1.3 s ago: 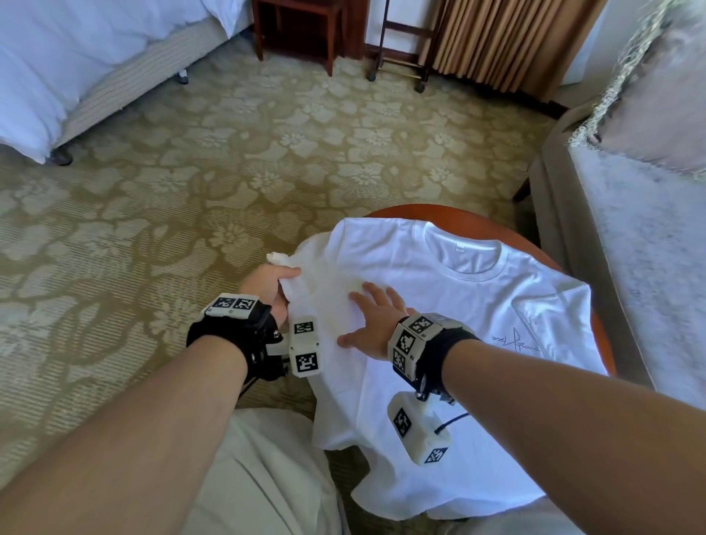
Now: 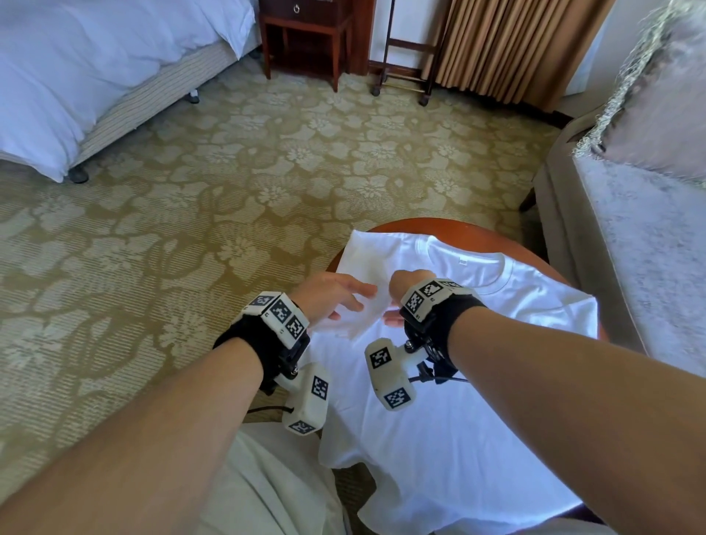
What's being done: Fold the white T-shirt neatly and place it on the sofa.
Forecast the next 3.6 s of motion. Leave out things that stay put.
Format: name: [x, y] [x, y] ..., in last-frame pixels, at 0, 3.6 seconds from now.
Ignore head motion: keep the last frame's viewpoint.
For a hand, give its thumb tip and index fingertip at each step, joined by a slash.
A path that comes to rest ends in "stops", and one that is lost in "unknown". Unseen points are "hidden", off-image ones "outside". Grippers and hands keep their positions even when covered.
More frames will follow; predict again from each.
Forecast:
white T-shirt: [452, 381] [458, 418]
left hand: [359, 307]/[376, 297] [333, 363]/[305, 351]
right hand: [384, 278]/[388, 279] [607, 409]/[602, 405]

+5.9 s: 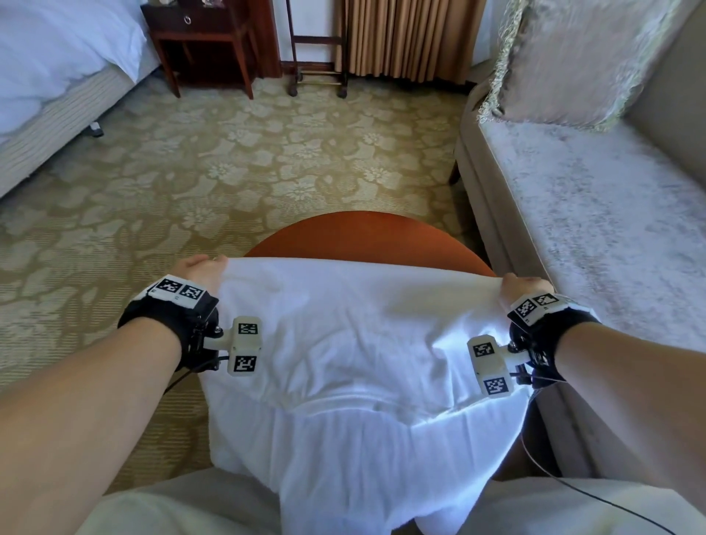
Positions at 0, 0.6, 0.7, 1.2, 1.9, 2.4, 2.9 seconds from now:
white T-shirt: [364, 370] [359, 380] [360, 384] [361, 388] [364, 384] [360, 370] [365, 379]
left hand: [226, 256]/[213, 255] [249, 301]/[229, 308] [250, 315]/[229, 318] [217, 333]/[201, 327] [304, 347]/[269, 300] [275, 299]/[250, 274] [226, 376]/[233, 379]
right hand: [511, 281]/[511, 290] [489, 306]/[503, 316] [490, 320]/[505, 330] [519, 353]/[522, 351] [421, 360]/[457, 315] [445, 302]/[489, 281] [492, 389]/[494, 395]

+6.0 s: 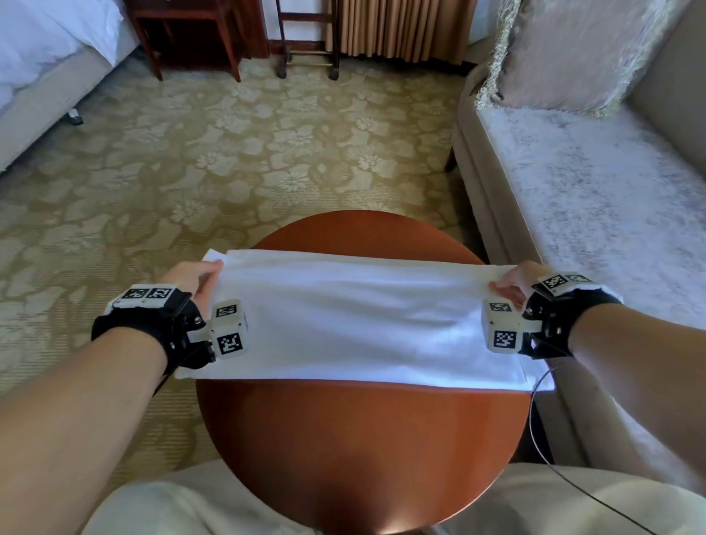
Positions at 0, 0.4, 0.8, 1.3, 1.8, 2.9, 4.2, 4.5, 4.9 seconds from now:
white T-shirt: [362, 320] [361, 320] [362, 319] [362, 312] [345, 324] [345, 374] [357, 428] [357, 414] [357, 404]
left hand: [222, 259]/[224, 262] [210, 249]/[204, 264] [239, 250]/[222, 245] [320, 348]/[308, 292] [287, 322]/[264, 294] [268, 428]/[241, 427] [266, 486]/[246, 459] [245, 438]/[243, 435] [244, 403]/[251, 365]
right hand: [495, 281]/[489, 278] [500, 279]/[513, 279] [505, 265]/[540, 273] [393, 325]/[448, 291] [369, 325]/[416, 306] [386, 376]/[424, 341] [450, 509]/[454, 529] [449, 452]/[448, 482] [502, 448]/[485, 414]

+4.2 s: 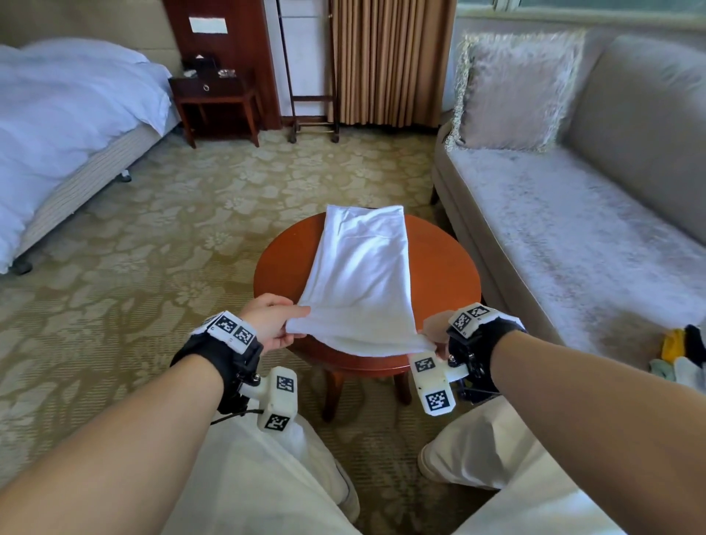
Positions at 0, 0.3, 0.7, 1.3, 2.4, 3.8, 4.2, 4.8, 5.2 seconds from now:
white T-shirt: [362, 281] [361, 262] [361, 252] [359, 236] [363, 244] [373, 298] [370, 292] [374, 287] [378, 289]
left hand: [311, 312]/[297, 307] [301, 275]/[299, 278] [301, 254]/[303, 240] [318, 203]/[311, 207] [330, 202]/[323, 208] [332, 247]/[334, 241] [336, 253]/[318, 263] [343, 322]/[318, 329] [343, 322]/[318, 332]
right hand: [421, 337]/[421, 335] [414, 289]/[413, 299] [438, 268]/[427, 251] [407, 209]/[411, 214] [401, 206]/[399, 215] [409, 241]/[417, 244] [409, 263]/[430, 265] [415, 306]/[431, 312] [423, 314]/[439, 324]

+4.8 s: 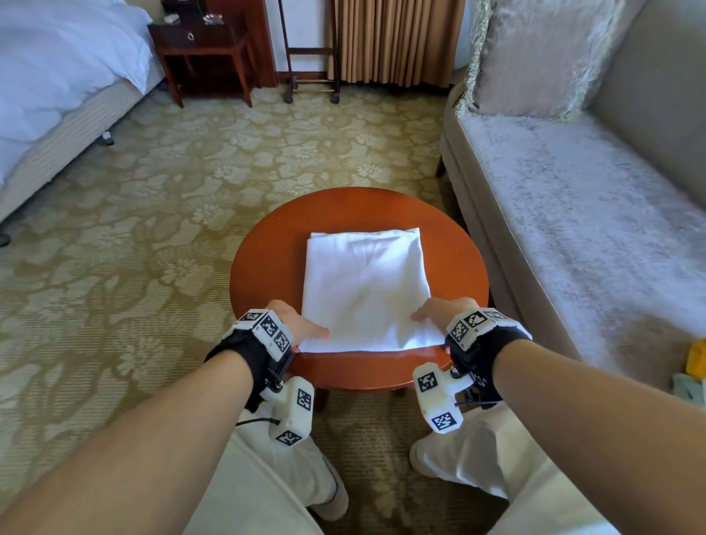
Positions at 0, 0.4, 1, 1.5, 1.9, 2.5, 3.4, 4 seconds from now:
white T-shirt: [366, 291] [371, 295] [371, 298] [371, 274] [369, 266] [368, 263] [364, 269] [371, 275]
left hand: [330, 331]/[301, 336] [330, 332]/[301, 342] [319, 339]/[309, 338] [319, 279]/[316, 278] [316, 271]/[318, 256] [318, 246]/[322, 242] [313, 239]/[314, 237] [316, 240]/[317, 256]
right hand: [413, 316]/[431, 323] [421, 327]/[440, 339] [437, 344]/[439, 342] [442, 284]/[428, 284] [435, 283]/[426, 273] [408, 280]/[407, 254] [397, 258]/[411, 274] [417, 253]/[425, 270]

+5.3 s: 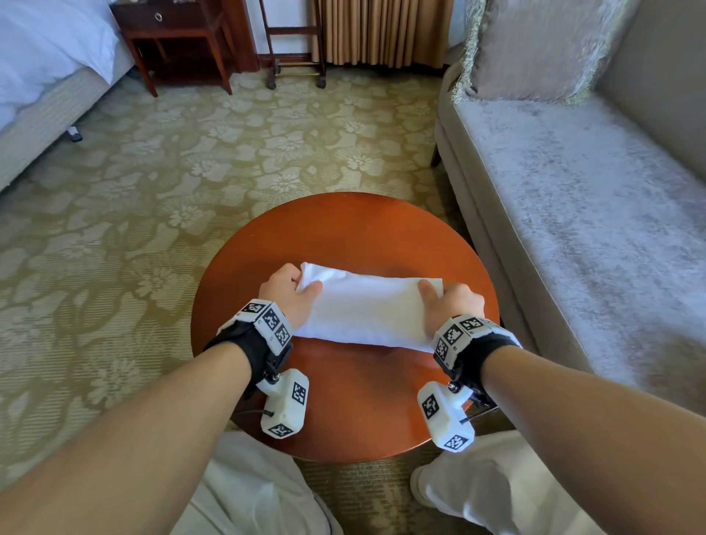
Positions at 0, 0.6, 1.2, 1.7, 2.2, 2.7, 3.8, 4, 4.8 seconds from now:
white T-shirt: [368, 310] [367, 312] [373, 317] [387, 317] [380, 334] [409, 342] outside outside outside
left hand: [313, 281]/[298, 288] [315, 278]/[295, 295] [363, 292]/[354, 270] [366, 293]/[353, 288] [371, 316]/[337, 303] [406, 323]/[364, 306] outside outside outside
right hand: [426, 279]/[438, 298] [432, 282]/[448, 293] [386, 299]/[403, 274] [411, 294]/[440, 273] [423, 313]/[444, 312] [463, 319]/[473, 325] outside outside outside

